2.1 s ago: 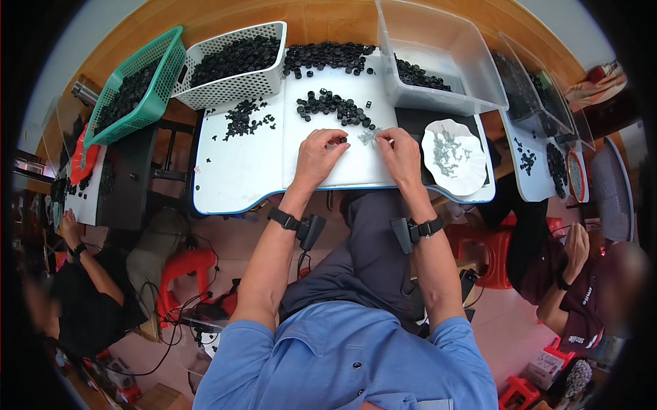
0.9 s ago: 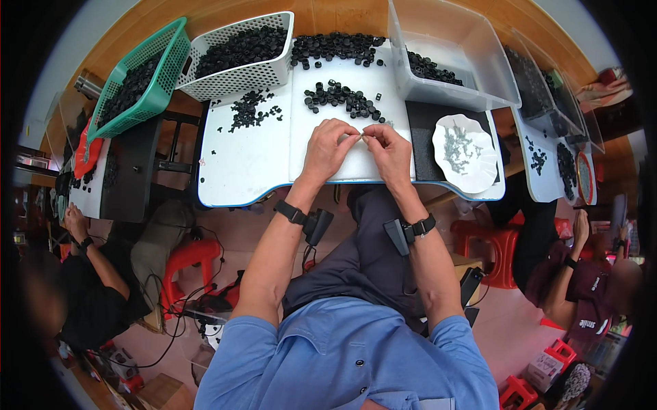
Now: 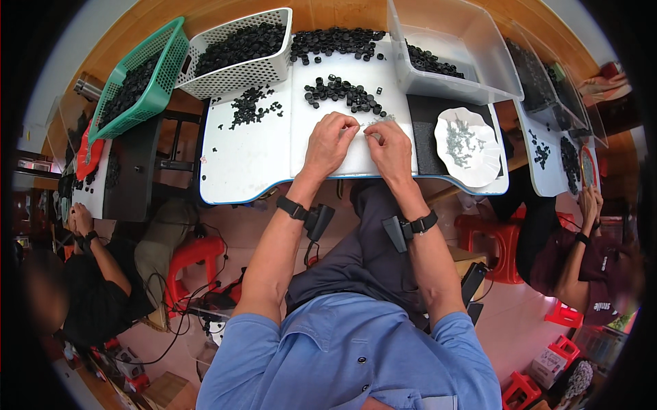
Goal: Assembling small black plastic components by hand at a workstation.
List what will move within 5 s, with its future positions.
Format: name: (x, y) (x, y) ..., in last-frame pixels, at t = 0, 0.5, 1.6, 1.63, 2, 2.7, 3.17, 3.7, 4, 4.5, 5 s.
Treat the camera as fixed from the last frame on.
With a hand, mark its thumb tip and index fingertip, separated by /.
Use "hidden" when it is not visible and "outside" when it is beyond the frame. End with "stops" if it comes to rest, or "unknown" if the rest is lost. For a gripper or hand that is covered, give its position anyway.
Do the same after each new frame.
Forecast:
small black plastic part: hidden (352, 131) (354, 132) (354, 131) (354, 132) (355, 132) (358, 133) (363, 131) (373, 125) (373, 125) (366, 129)
black plastic ring: hidden hidden hidden hidden hidden hidden hidden hidden (355, 104) (357, 128) (359, 130)
left hand: (356, 129)/(353, 127) (355, 133)/(351, 126) (354, 137)/(352, 127) (354, 137)/(352, 127) (354, 137)/(352, 126) (356, 137)/(353, 128) (357, 141)/(357, 130) (356, 139)/(356, 125) (360, 112)/(359, 98) (360, 136)/(356, 123) (362, 136)/(359, 123)

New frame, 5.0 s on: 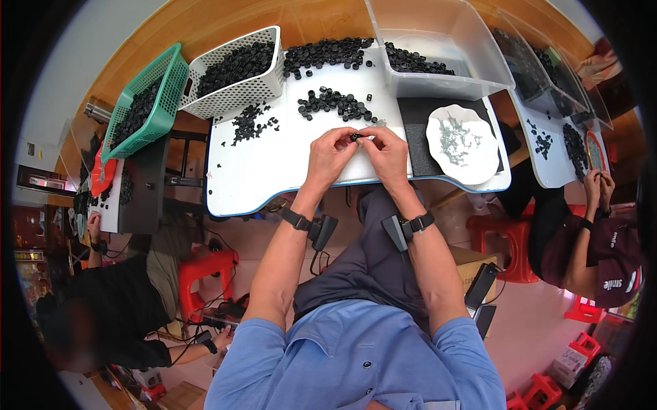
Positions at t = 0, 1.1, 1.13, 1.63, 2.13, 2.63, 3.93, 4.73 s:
left hand: (357, 143)/(353, 131) (358, 143)/(354, 134) (357, 143)/(354, 134) (356, 142)/(354, 133) (352, 140)/(351, 130) (353, 140)/(353, 133) (350, 142)/(351, 136) (289, 89)/(287, 80)
right hand: (361, 139)/(363, 132) (363, 138)/(362, 134) (363, 138)/(362, 134) (363, 137)/(362, 132) (361, 140)/(357, 135) (372, 133)/(373, 123) (368, 148)/(367, 144) (372, 150)/(375, 144)

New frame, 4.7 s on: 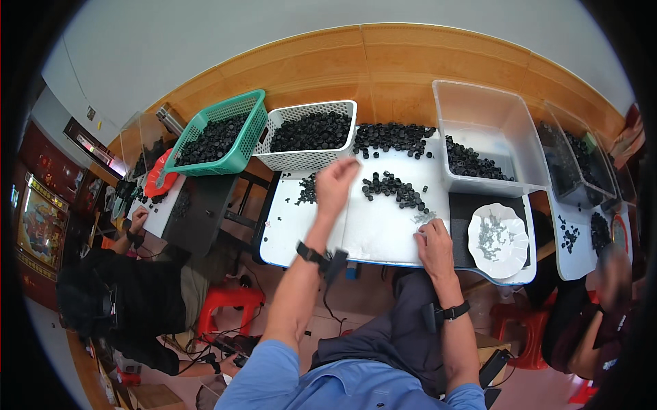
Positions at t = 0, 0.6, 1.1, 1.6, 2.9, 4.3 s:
small black plastic part: hidden hidden hidden hidden (396, 204) (402, 217)
left hand: (358, 167)/(357, 158) (464, 388)/(484, 382) (419, 357)/(436, 350) (418, 208)/(421, 199) (402, 210)/(401, 201) (401, 222)/(402, 213)
right hand: (418, 237)/(422, 232) (416, 230)/(423, 231) (416, 230)/(422, 228) (412, 231)/(420, 228) (424, 223)/(429, 223) (412, 217)/(415, 214)

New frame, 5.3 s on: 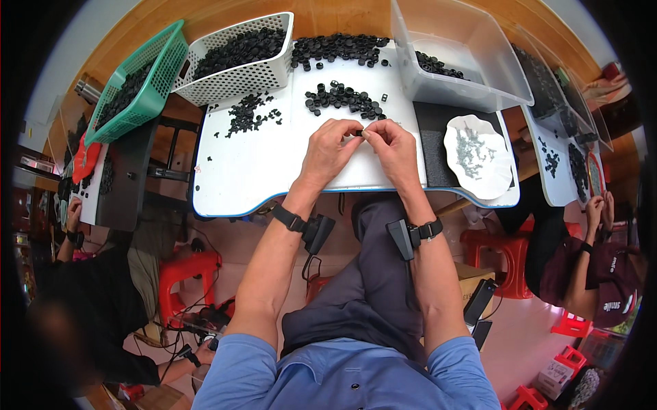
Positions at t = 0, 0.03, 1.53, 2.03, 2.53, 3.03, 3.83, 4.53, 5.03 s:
left hand: (359, 138)/(359, 127) (359, 138)/(359, 127) (357, 136)/(353, 124) (359, 137)/(355, 124) (358, 138)/(355, 125) (359, 139)/(356, 126) (356, 136)/(354, 125) (358, 134)/(358, 126) (319, 104)/(315, 95)
right hand: (366, 133)/(366, 133) (366, 134)/(366, 133) (367, 132)/(367, 126) (364, 135)/(365, 128) (369, 132)/(366, 127) (370, 131)/(366, 126) (365, 134)/(363, 130) (369, 132)/(371, 119) (378, 131)/(382, 123)

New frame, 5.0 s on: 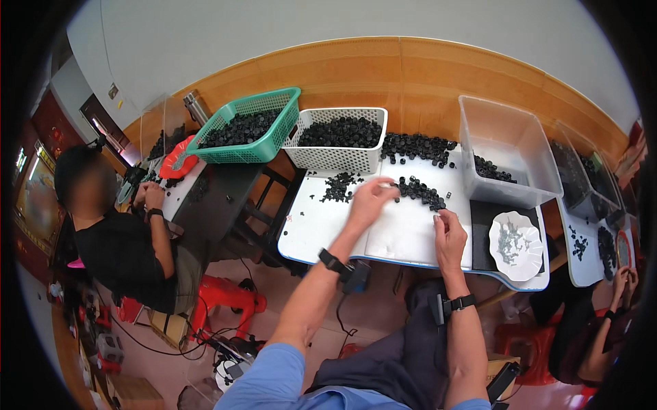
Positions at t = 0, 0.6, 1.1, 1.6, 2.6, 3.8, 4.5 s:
small black plastic part: hidden hidden hidden (412, 205) (423, 219) (423, 218) (435, 213)
left hand: (395, 190)/(392, 182) (410, 212)/(411, 204) (425, 208)/(420, 200) (413, 209)/(410, 203) (420, 223)/(422, 214) (422, 223)/(423, 213) (417, 211)/(413, 198)
right hand: (437, 218)/(440, 212) (458, 209)/(458, 209) (451, 210)/(452, 211) (429, 222)/(432, 221) (430, 222)/(434, 212) (428, 219)/(429, 219) (436, 216)/(435, 211)

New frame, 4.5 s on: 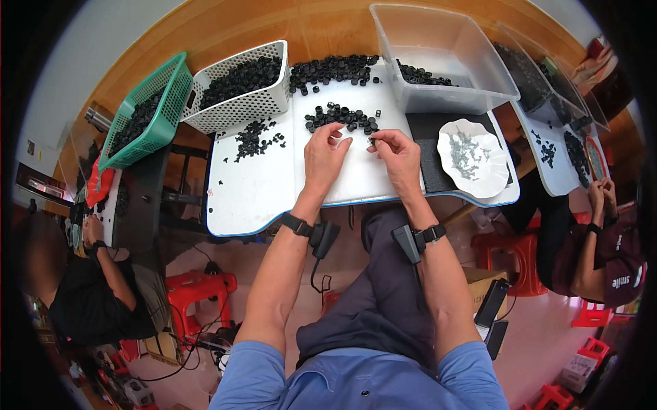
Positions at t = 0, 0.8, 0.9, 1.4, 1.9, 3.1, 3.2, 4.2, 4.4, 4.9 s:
small black plastic part: (373, 140) (368, 141) (367, 141) (361, 146) (362, 146) hidden hidden (352, 140) (355, 138) hidden
black plastic ring: hidden (357, 144) (357, 145) (358, 146) (360, 146) hidden hidden (380, 131) (383, 142) (354, 148)
left hand: (351, 142)/(344, 129) (357, 151)/(354, 140) (357, 151)/(354, 140) (357, 153)/(355, 138) (360, 153)/(357, 141) (357, 149)/(358, 139) (358, 149)/(360, 140) (354, 146)/(352, 137) (355, 143)/(354, 136) (266, 78)/(247, 64)
right hand: (375, 143)/(372, 138) (371, 144)/(371, 138) (370, 145)/(370, 139) (366, 148)/(366, 142) (368, 148)/(368, 142) (366, 150)/(363, 140) (366, 151)/(362, 141) (373, 134)/(379, 125) (375, 142)/(379, 132) (354, 155)/(357, 147)

